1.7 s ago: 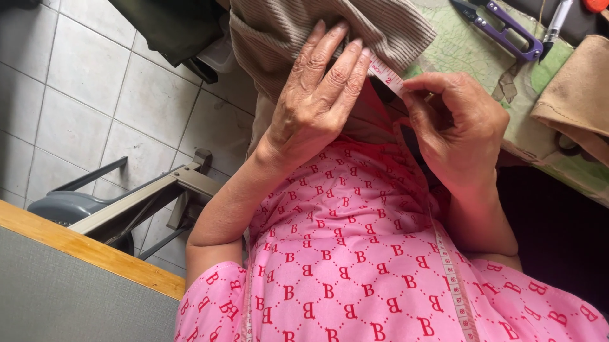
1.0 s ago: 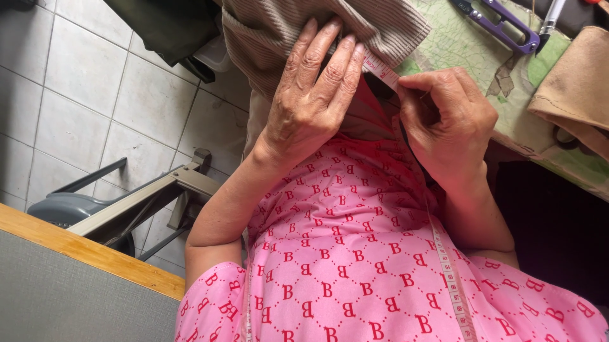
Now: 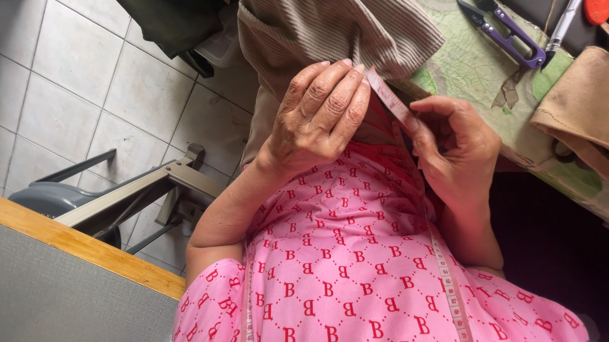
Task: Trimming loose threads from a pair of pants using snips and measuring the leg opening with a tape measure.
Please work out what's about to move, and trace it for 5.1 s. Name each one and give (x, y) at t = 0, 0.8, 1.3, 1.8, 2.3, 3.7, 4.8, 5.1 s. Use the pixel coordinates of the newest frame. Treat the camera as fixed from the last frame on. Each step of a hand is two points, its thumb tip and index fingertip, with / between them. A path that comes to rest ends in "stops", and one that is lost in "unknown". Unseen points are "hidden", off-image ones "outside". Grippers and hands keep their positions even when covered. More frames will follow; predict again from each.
beige corduroy pants: (338, 33) (325, 37) (328, 35) (326, 42) (312, 45) (309, 24) outside outside
pink and white tape measure: (392, 100) (378, 131) (356, 140) (364, 133) hidden hidden hidden hidden
left hand: (355, 95)/(366, 83) (349, 101)/(360, 93) (333, 88)/(343, 76) (320, 97)/(338, 83) (303, 89)/(316, 86) (320, 83)/(320, 92) (332, 67)/(310, 32) (311, 85)/(293, 25)
right hand: (409, 117)/(415, 109) (393, 141)/(389, 133) (375, 145)/(370, 147) (373, 147)/(366, 137) (368, 81)/(376, 42) (361, 68)/(365, 74) (377, 29)/(365, 22) (310, 75)/(346, 32)

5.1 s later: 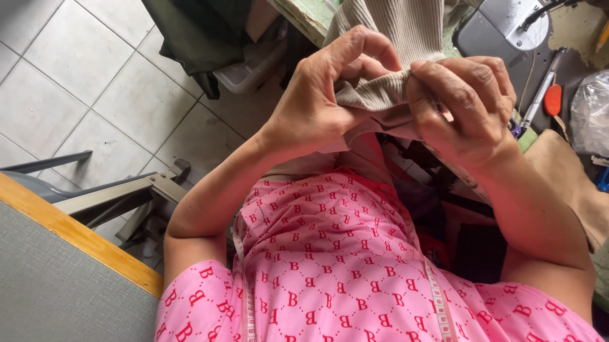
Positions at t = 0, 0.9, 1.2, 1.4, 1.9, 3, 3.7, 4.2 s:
beige corduroy pants: (400, 43) (388, 54) (393, 57) (392, 65) (400, 53) (393, 62) stops
left hand: (385, 115)/(394, 72) (371, 88)/(382, 59) (382, 79)/(376, 61) (388, 77)/(380, 62) (391, 68)/(385, 63) (375, 92)/(377, 75) (380, 77)/(375, 86) (374, 73)/(372, 81)
right hand: (379, 109)/(411, 85) (378, 102)/(392, 47) (399, 78)/(395, 66) (393, 74)/(389, 73) (390, 95)/(407, 57) (397, 94)/(406, 70) (412, 74)/(405, 72) (430, 82)/(415, 70)

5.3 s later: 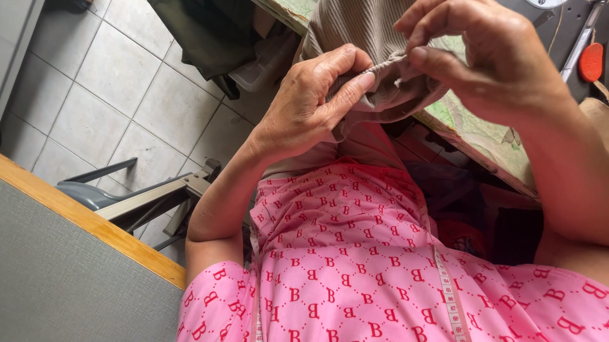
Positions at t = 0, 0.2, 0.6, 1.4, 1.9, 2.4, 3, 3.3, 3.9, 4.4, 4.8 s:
beige corduroy pants: (376, 48) (380, 48) (379, 55) (377, 65) (386, 84) (370, 74) (366, 71) (367, 72) (374, 91) (377, 88) (381, 90)
purple thread snips: (511, 90) (511, 90) (511, 90) (511, 90) (511, 90) (511, 90) (511, 90) (511, 90) (511, 90) (503, 64) (521, 56)
left hand: (370, 77)/(364, 88) (371, 75)/(365, 92) (368, 76)/(368, 97) (351, 78)/(354, 78) (377, 89)/(374, 83) (307, 84)/(310, 67) (308, 91)/(301, 95) (319, 92)/(318, 95) (334, 97)/(334, 103) (350, 126)/(345, 129) (369, 133)/(361, 136)
right hand: (408, 56)/(419, 52) (416, 51)/(410, 46) (421, 54)/(421, 52) (425, 55)/(430, 51) (382, 113)/(377, 56) (406, 60)/(412, 57) (437, 34)/(428, 24) (437, 31)/(421, 26) (520, 30)/(535, 32) (510, 78)/(519, 58) (540, 70)/(528, 65)

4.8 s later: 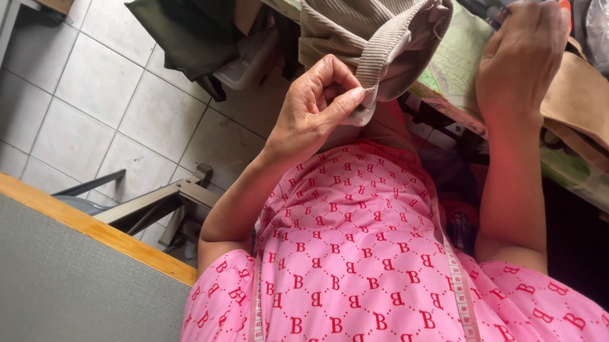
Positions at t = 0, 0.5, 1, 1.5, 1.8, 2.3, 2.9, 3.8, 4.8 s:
beige corduroy pants: (371, 46) (377, 44) (381, 44) (384, 43) (386, 42) (379, 45) (383, 52) (383, 62) (382, 62)
purple thread snips: (500, 15) (439, 110) (411, 110) (413, 109) (408, 102) (420, 104) (419, 114) (403, 117) (398, 113)
left hand: (362, 91)/(354, 96) (377, 87)/(365, 88) (377, 90)/(369, 92) (382, 95)/(377, 93) (387, 93)/(381, 92) (387, 110)/(379, 90) (376, 89)/(375, 83) (386, 108)/(384, 110) (391, 113)/(389, 115)
right hand: (519, 27)/(507, 24) (433, 104)/(443, 83) (397, 105)/(401, 104) (392, 102)/(402, 98) (399, 102)/(401, 94) (387, 101)/(414, 95) (397, 106)/(409, 107) (396, 120)/(401, 113) (398, 119)/(405, 102)

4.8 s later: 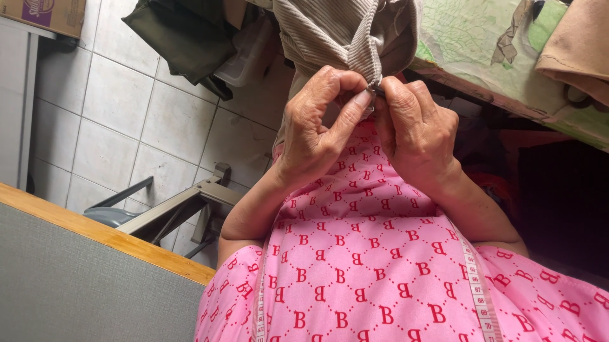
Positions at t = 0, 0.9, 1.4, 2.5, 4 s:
purple thread snips: (380, 92) (414, 98) (415, 88) (393, 94) (470, 48)
left hand: (366, 95)/(365, 97) (371, 79)/(366, 67) (365, 85)/(362, 89) (364, 89)/(363, 92) (324, 82)/(324, 71)
right hand: (383, 98)/(387, 80) (381, 86)/(397, 90) (385, 86)/(407, 76) (384, 96)/(386, 86) (457, 36)/(460, 28)

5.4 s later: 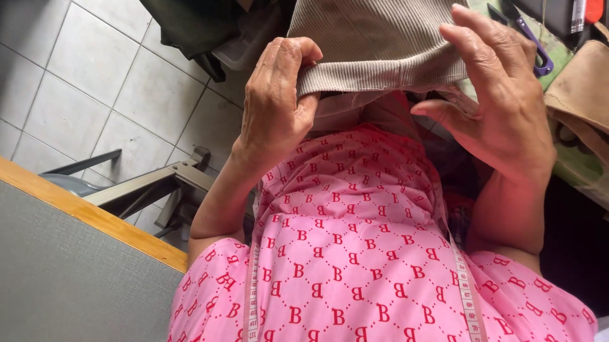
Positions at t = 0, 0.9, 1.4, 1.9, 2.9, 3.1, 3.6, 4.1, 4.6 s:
beige corduroy pants: (381, 52) (379, 38) (366, 29) outside outside outside outside stops
left hand: (300, 92)/(314, 63) (324, 43)/(320, 31) (285, 2)/(315, 5) unknown
right hand: (413, 108)/(446, 27) (429, 5)/outside (423, 96)/(427, 72) outside outside (485, 8)/(489, 7) (458, 1)/outside outside outside

